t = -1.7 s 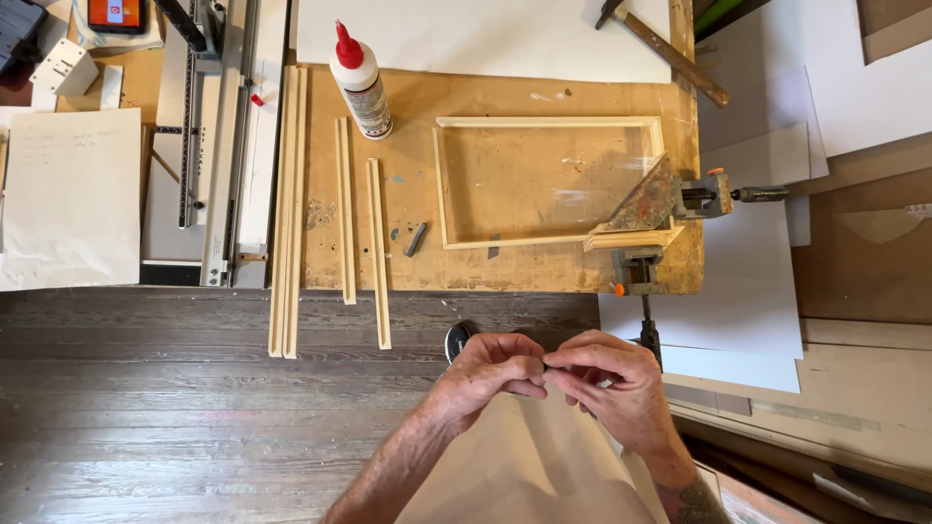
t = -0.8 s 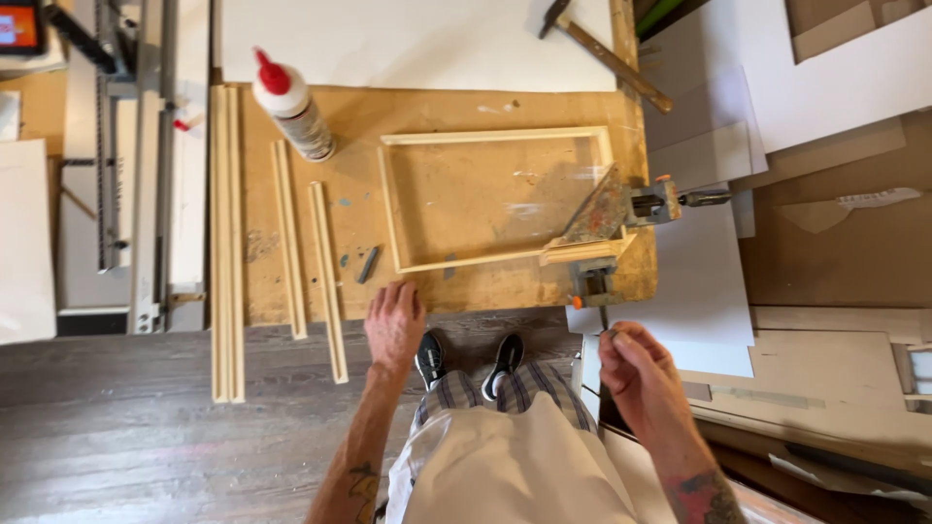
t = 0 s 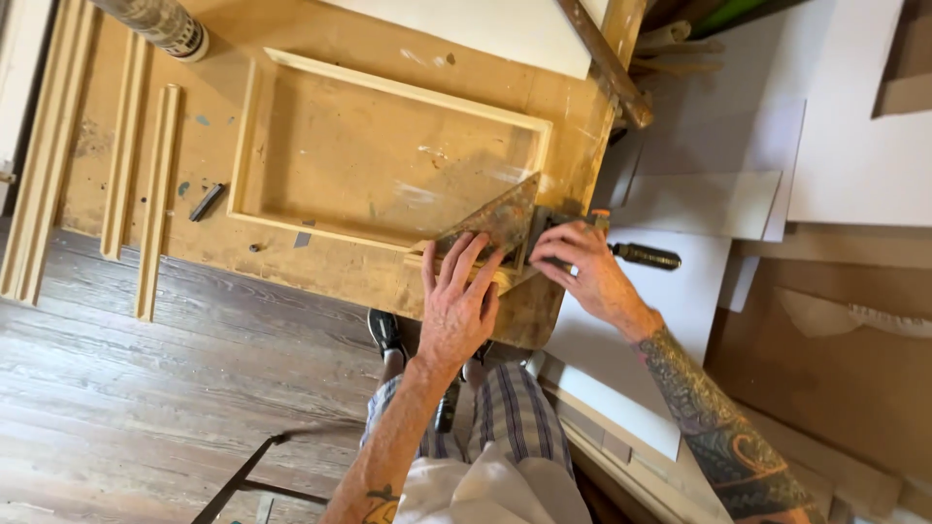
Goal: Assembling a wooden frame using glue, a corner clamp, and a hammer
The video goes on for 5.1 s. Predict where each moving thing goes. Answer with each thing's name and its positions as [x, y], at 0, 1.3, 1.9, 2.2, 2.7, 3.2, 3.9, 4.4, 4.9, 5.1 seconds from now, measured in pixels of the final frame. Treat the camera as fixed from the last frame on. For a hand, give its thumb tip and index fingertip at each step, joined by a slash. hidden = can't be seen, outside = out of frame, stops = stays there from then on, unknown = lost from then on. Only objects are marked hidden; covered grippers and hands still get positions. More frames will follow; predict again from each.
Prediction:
wooden-handled hammer: [597, 51] [597, 51] [597, 51] [597, 51] [597, 51] [659, 27] [581, 335] [580, 336] [582, 336] [595, 342]
left hand: [492, 281]/[501, 253] [512, 265]/[505, 270] [514, 267]/[508, 269] [512, 266]/[507, 271] [495, 259]/[505, 269] [495, 260]/[501, 277] [500, 279]/[504, 280] [500, 276]/[502, 278] [501, 277]/[503, 279] [511, 284]/[506, 274]
right hand: [537, 266]/[534, 259] [522, 263]/[521, 258] [522, 262]/[523, 258] [523, 262]/[523, 259] [635, 126]/[628, 114] [650, 61]/[667, 84] [588, 407]/[589, 384] [587, 408]/[589, 381] [590, 413]/[590, 384] [606, 426]/[605, 409]

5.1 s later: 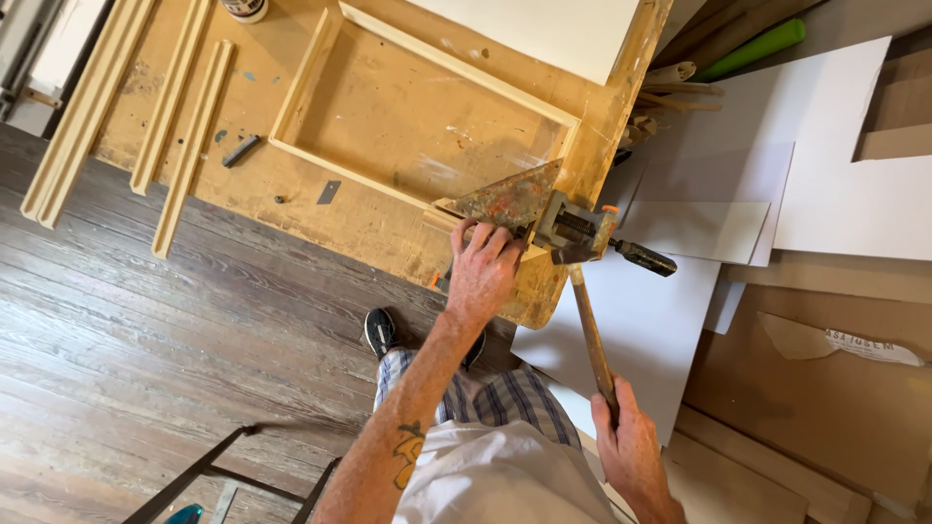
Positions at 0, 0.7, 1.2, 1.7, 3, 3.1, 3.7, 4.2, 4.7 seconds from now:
wooden-handled hammer: [591, 332] [595, 317] [605, 323] [584, 321] [632, 309] [646, 286] [595, 31] [596, 47] [596, 47]
black clamp screw handle: [645, 258] [645, 258] [645, 258] [645, 258] [645, 258] [645, 258] [645, 258] [620, 250] [630, 255]
black clamp screw handle: hidden hidden hidden hidden hidden hidden hidden [448, 342] [447, 374]
left hand: [522, 257]/[518, 246] [532, 264]/[527, 197] [534, 264]/[527, 197] [522, 269]/[529, 199] [540, 268]/[532, 199] [505, 259]/[533, 232] [500, 305]/[491, 285] [469, 336]/[455, 357] [483, 357]/[450, 368]
right hand: [599, 399]/[599, 386] [599, 382]/[594, 380] [600, 380]/[596, 377] [589, 380]/[593, 382] [634, 373]/[620, 370] [650, 352]/[634, 345] [613, 86]/[635, 66] [609, 259]/[631, 263] [624, 257]/[633, 253]

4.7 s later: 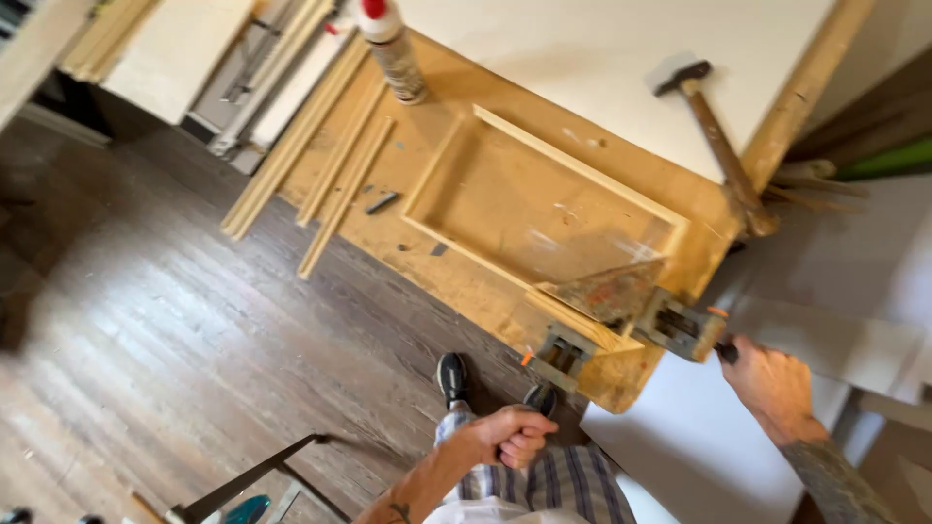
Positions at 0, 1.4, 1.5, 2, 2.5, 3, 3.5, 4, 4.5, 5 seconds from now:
rectangular wooden frame: [543, 220] [543, 220] [543, 220] [543, 220] [543, 220] [543, 220] [543, 220] [551, 212] [551, 225] [576, 135]
paint-stained triangular block: [612, 290] [612, 290] [612, 290] [612, 290] [612, 290] [612, 290] [619, 242] [529, 204] stops
black clamp screw handle: [731, 354] [757, 361] [759, 363] [764, 368] [765, 367] [765, 362] [767, 361] [758, 349] stops
left hand: [554, 426]/[519, 428] [517, 424]/[524, 432] [504, 416]/[532, 447] [625, 342]/[559, 275] [616, 328]/[565, 274] [610, 317]/[552, 253] [615, 276]/[607, 220] [510, 250]/[496, 251] [517, 268]/[507, 269] [515, 145]/[511, 138]
right hand: [723, 355]/[734, 352] [766, 371]/[763, 363] [757, 380]/[774, 365] [758, 372]/[761, 364] [761, 374]/[763, 363] [761, 369]/[762, 362] [764, 362]/[755, 361] [678, 215]/[683, 191] [615, 178]/[605, 168] [716, 129]/[735, 94]

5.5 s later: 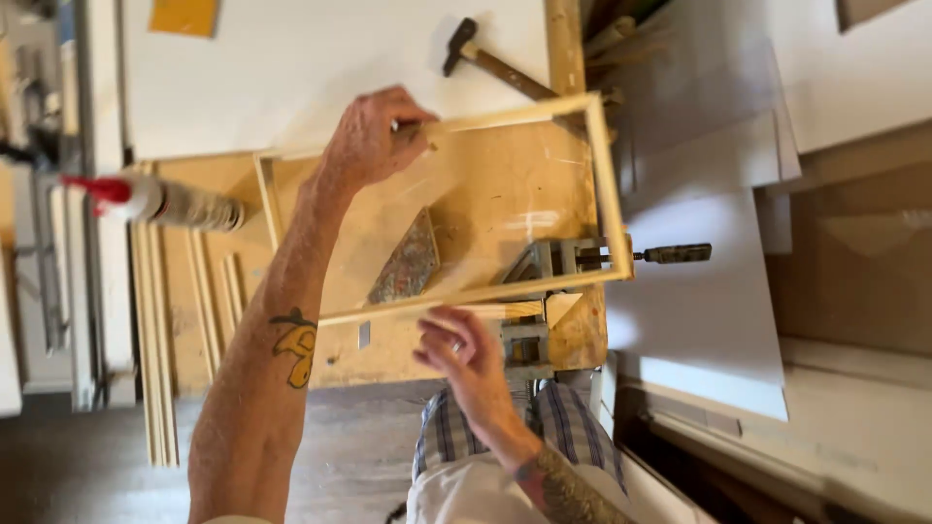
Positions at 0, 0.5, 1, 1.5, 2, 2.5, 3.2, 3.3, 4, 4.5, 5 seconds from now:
rectangular wooden frame: [444, 211] [443, 232] stops
paint-stained triangular block: [411, 262] [411, 262] [411, 262] [411, 262] [411, 262] [411, 262] [420, 250] [423, 251] [539, 258] stops
short wooden moulding offcut: [510, 310] [510, 310] [510, 310] [484, 308] [491, 310] [515, 315] stops
left hand: [427, 126]/[437, 120] [431, 166]/[444, 157] [425, 168]/[431, 158] [440, 202]/[446, 193] [443, 328]/[445, 315] [443, 309]/[461, 291] [404, 269]/[399, 244] [412, 256]/[405, 235] [534, 248]/[536, 219] [532, 252]/[533, 227] [536, 252]/[534, 230]
right hand: [428, 335]/[429, 311] [413, 310]/[407, 297] [403, 318]/[405, 303] [506, 316]/[487, 302] [507, 313]/[498, 307] [545, 327]/[536, 310] [588, 286]/[585, 274] [589, 280]/[585, 269] [555, 208]/[562, 189] [567, 207]/[557, 186] [567, 206]/[562, 187]

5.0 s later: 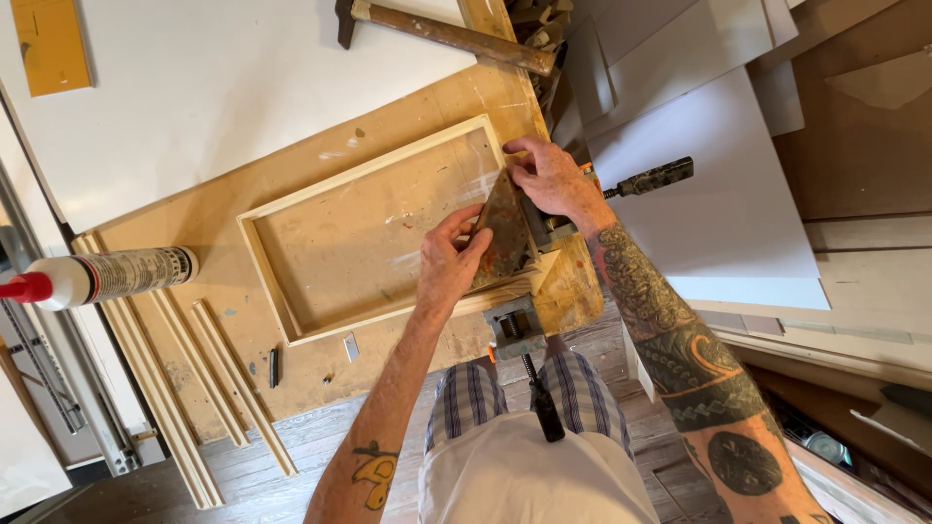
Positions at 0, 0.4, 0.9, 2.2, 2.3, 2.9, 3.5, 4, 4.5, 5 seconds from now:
paint-stained triangular block: [499, 236] [484, 244] [458, 267] [483, 233] stops
short wooden moulding offcut: [489, 298] [489, 298] [489, 298] [489, 298] [505, 298] [504, 299] [525, 283] stops
left hand: [489, 233]/[483, 208] [440, 288]/[443, 267] [432, 326]/[431, 300] [463, 322]/[470, 315] [471, 320]/[480, 313] [434, 320]/[446, 290] [503, 302]/[513, 295] stops
right hand: [512, 171]/[505, 149] [491, 199]/[488, 160] [474, 279]/[460, 237] [572, 268]/[564, 259] [548, 295]/[557, 279] [525, 298]/[552, 286] [536, 432]/[557, 402] [534, 424]/[565, 393] [539, 421]/[562, 402] [561, 401]/[542, 399]

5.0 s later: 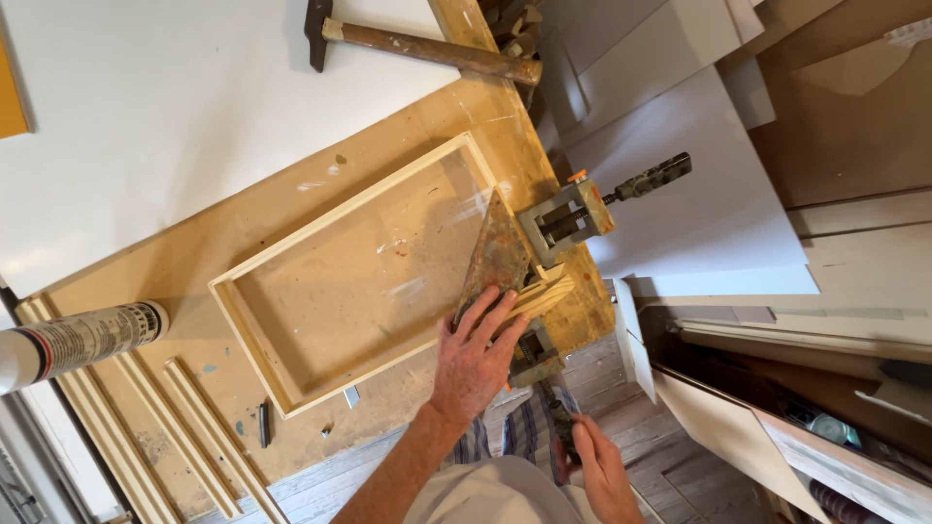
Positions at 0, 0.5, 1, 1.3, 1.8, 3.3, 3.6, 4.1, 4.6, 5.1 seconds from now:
short wooden moulding offcut: [534, 300] [545, 298] [549, 289] stops
black clamp screw handle: [654, 176] [654, 176] [654, 176] [654, 176] hidden [645, 176] [638, 175] [628, 183] [640, 178] [640, 178]
black clamp screw handle: [566, 434] [571, 415] [575, 433] [575, 433] [575, 433] [575, 433] [575, 433] [575, 433] [575, 433] [567, 421]
left hand: [511, 327]/[523, 320] [515, 331]/[528, 316] [548, 311]/[537, 276] [546, 304]/[541, 269] [552, 302]/[544, 272] [559, 316]/[545, 271] [552, 306]/[543, 277] [549, 312]/[541, 277] [549, 317]/[536, 276] [541, 314]/[533, 272]
right hand: [578, 423]/[555, 423] [544, 424]/[580, 429] [470, 146]/[451, 111] [472, 150]/[457, 132] [592, 188]/[558, 134] [652, 156]/[672, 175] [645, 202]/[633, 176] [620, 206]/[651, 194] [649, 307]/[637, 317] [568, 398]/[558, 439]

